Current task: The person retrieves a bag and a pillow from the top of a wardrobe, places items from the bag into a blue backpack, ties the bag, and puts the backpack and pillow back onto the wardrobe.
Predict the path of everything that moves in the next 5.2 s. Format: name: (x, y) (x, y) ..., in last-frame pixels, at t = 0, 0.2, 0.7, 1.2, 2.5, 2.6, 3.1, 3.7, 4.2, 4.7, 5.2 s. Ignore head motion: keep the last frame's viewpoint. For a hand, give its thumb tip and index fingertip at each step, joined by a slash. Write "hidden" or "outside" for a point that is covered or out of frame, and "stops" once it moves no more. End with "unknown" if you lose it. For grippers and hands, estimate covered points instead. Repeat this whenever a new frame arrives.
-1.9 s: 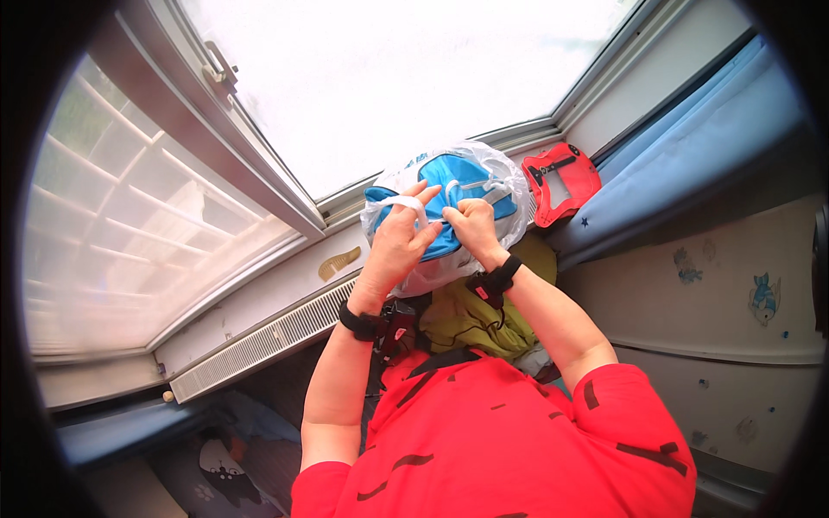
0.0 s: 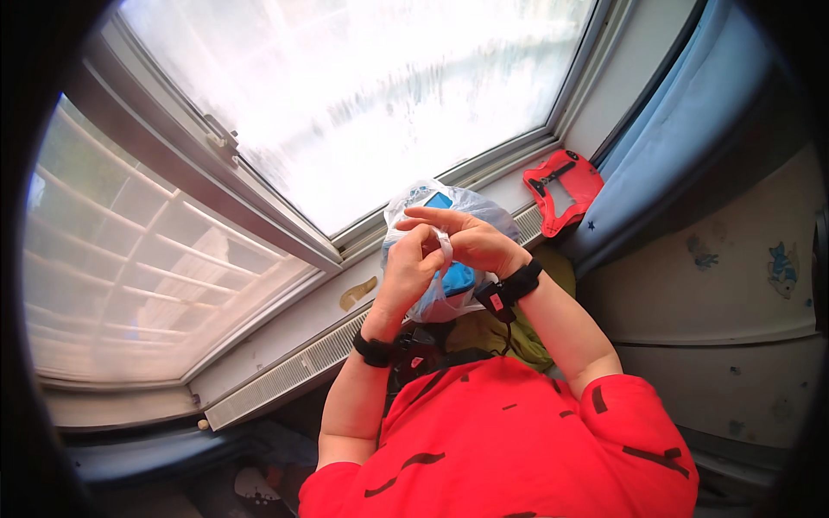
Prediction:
white plastic bag holding a blue backpack: (451, 246) (443, 249) (458, 245) (451, 264) (453, 257) (451, 256) (447, 259) (444, 255) (442, 257) (450, 253) (458, 241)
left hand: (437, 250)/(440, 245) (423, 260)/(427, 250) (473, 289)/(474, 259) (453, 273)/(453, 250) (401, 248)/(401, 253) (393, 248)/(395, 251) (390, 235)/(395, 239) (376, 238)/(381, 238) (429, 239)/(441, 228) (415, 225)/(405, 220) (393, 208)/(393, 204)
right hand: (444, 248)/(409, 213) (459, 215)/(426, 189) (411, 280)/(397, 267) (410, 239)/(401, 243) (459, 238)/(458, 227) (473, 228)/(472, 228) (477, 219)/(473, 224) (484, 220)/(487, 228) (452, 212)/(437, 211) (454, 238)/(462, 239) (465, 239)/(473, 239)

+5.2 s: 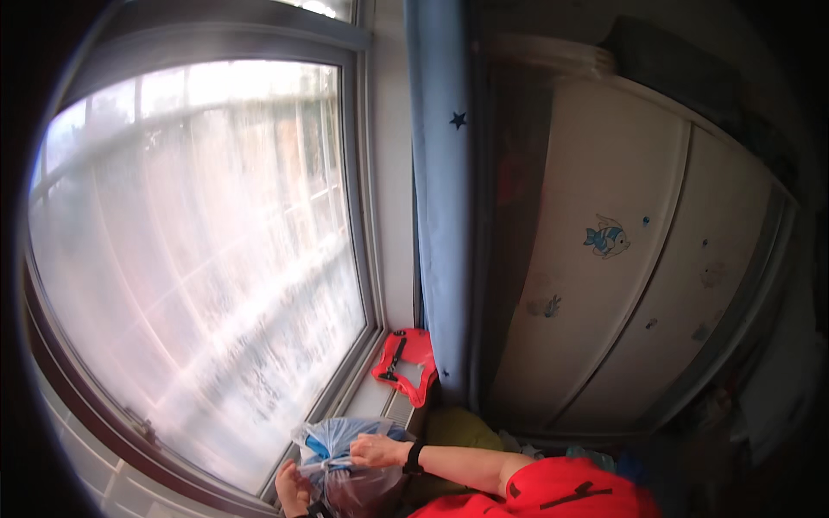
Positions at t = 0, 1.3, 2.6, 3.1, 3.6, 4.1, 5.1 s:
white plastic bag holding a blue backpack: (352, 464) (351, 467) (358, 453) (379, 450) (441, 401) (550, 322) (623, 148)
left hand: (293, 460)/(291, 457) (314, 509)/(326, 508) (351, 507)/(375, 504) (370, 508)/(390, 502) (428, 472)/(443, 464) (506, 349)/(519, 346) (525, 222)/(548, 205)
right hand: (354, 460)/(360, 457) (359, 487)/(347, 467) (347, 455)/(343, 448) (391, 451)/(378, 447) (531, 388)/(528, 383) (634, 342)/(633, 333) (697, 232)/(708, 226)

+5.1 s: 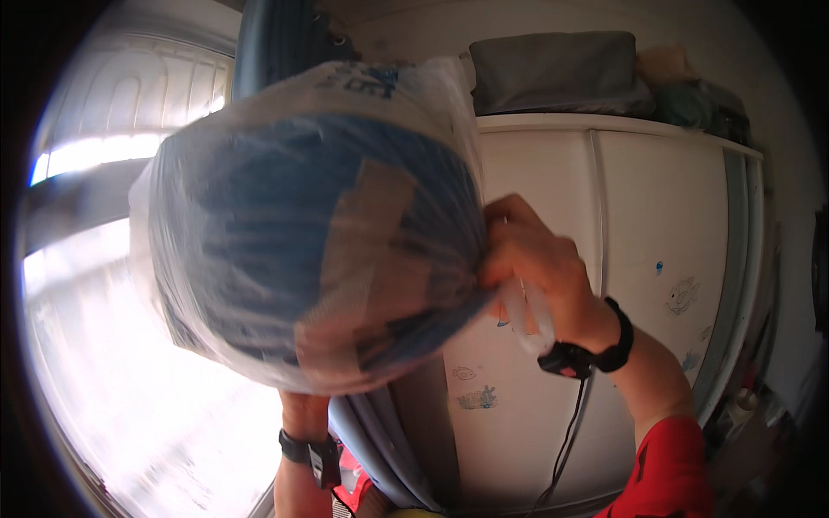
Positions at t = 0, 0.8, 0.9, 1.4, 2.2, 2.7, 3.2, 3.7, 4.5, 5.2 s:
white plastic bag holding a blue backpack: (308, 231) (360, 31) (363, 33) (413, 48) (412, 61) (419, 60) (419, 73) (424, 74) (428, 81) (423, 82)
left hand: (267, 350)/(297, 324) (307, 73)/(336, 58) (305, 73)/(343, 59) (369, 70)/(407, 69) (394, 66)/(396, 61) (394, 70)/(397, 74) (408, 90)/(386, 67) (435, 91)/(403, 68) (415, 105)/(406, 91) (420, 103)/(402, 95)
right hand: (483, 303)/(492, 286) (469, 55)/(479, 35) (469, 55)/(480, 35) (497, 68)/(504, 62) (456, 69)/(467, 64) (457, 78)/(465, 69) (467, 101)/(473, 92) (462, 98)/(469, 96) (481, 105)/(482, 103) (478, 104)/(473, 95)

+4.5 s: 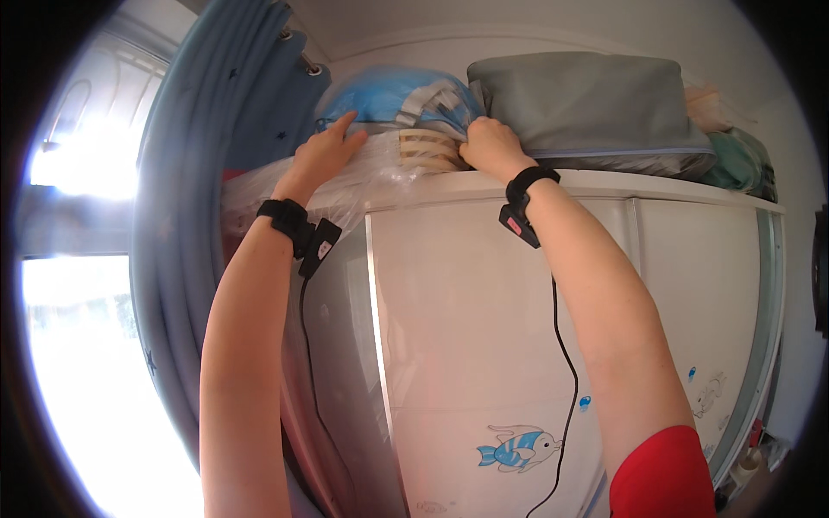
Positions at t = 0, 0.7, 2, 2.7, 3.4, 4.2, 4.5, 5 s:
left hand: (362, 133)/(352, 111) (369, 130)/(346, 117) (378, 222)/(369, 178) outside unknown
right hand: (475, 140)/(475, 138) (470, 136)/(461, 122) (537, 260)/(532, 253) unknown

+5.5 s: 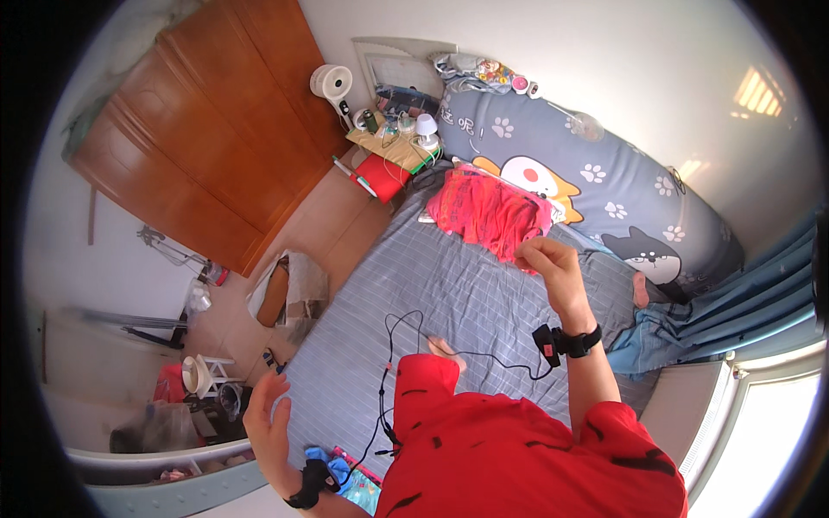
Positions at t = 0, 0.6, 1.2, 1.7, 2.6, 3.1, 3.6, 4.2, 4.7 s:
gray and silver fabric bundle: (473, 70) (473, 70) (473, 70) (473, 70) (473, 70) (464, 67) (403, 70) (335, 149) (320, 177)
left hand: (286, 404)/(270, 373) (304, 195)/(302, 179) (324, 141)/(320, 136) (373, 93)/(367, 92) (392, 82)/(386, 82) (393, 84)/(387, 84) (385, 93)/(371, 93) (346, 136)/(318, 159) (324, 166)/(284, 192)
right hand: (526, 250)/(519, 254) (484, 92)/(493, 79) (461, 86)/(471, 68) (473, 75)/(472, 53) (477, 83)/(470, 70) (478, 69)/(471, 60) (432, 75)/(430, 73) (385, 145)/(372, 144) (387, 179)/(370, 183)

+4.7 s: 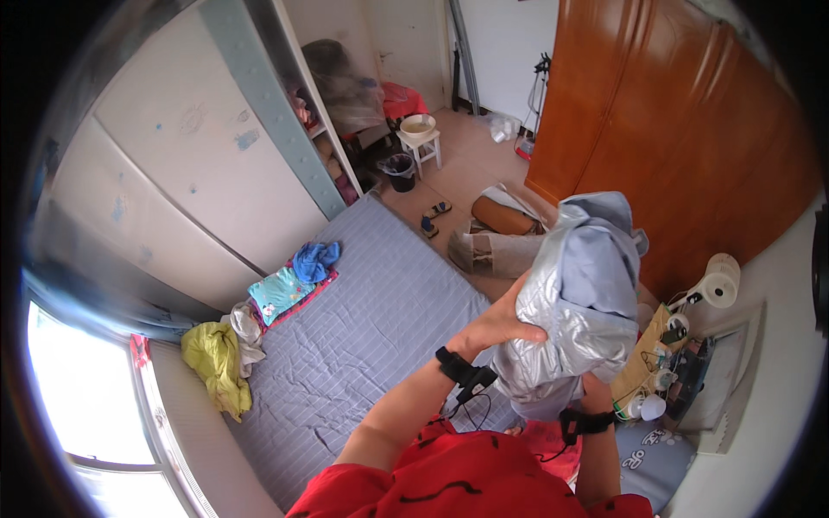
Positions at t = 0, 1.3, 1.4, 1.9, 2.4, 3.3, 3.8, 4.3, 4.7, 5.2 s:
gray and silver fabric bundle: (578, 304) (440, 174) (439, 165) (379, 159) (355, 128) (469, 155) (511, 136) (454, 96) (443, 93) (419, 92)
left hand: (545, 340)/(542, 266) (365, 218)/(338, 188) (362, 210)/(335, 181) (314, 211)/(286, 187) (246, 237)/(227, 222) (241, 207)/(242, 202) (318, 119)/(320, 112) (413, 65)/(413, 47) (414, 72)/(422, 68) (409, 66)/(419, 65)
right hand: (569, 383)/(572, 360) (439, 231)/(445, 217) (441, 221)/(442, 207) (392, 209)/(394, 195) (329, 154)/(340, 141) (429, 160)/(446, 154) (482, 133)/(499, 129) (476, 117)/(483, 114) (451, 90)/(458, 87) (425, 71)/(437, 61)

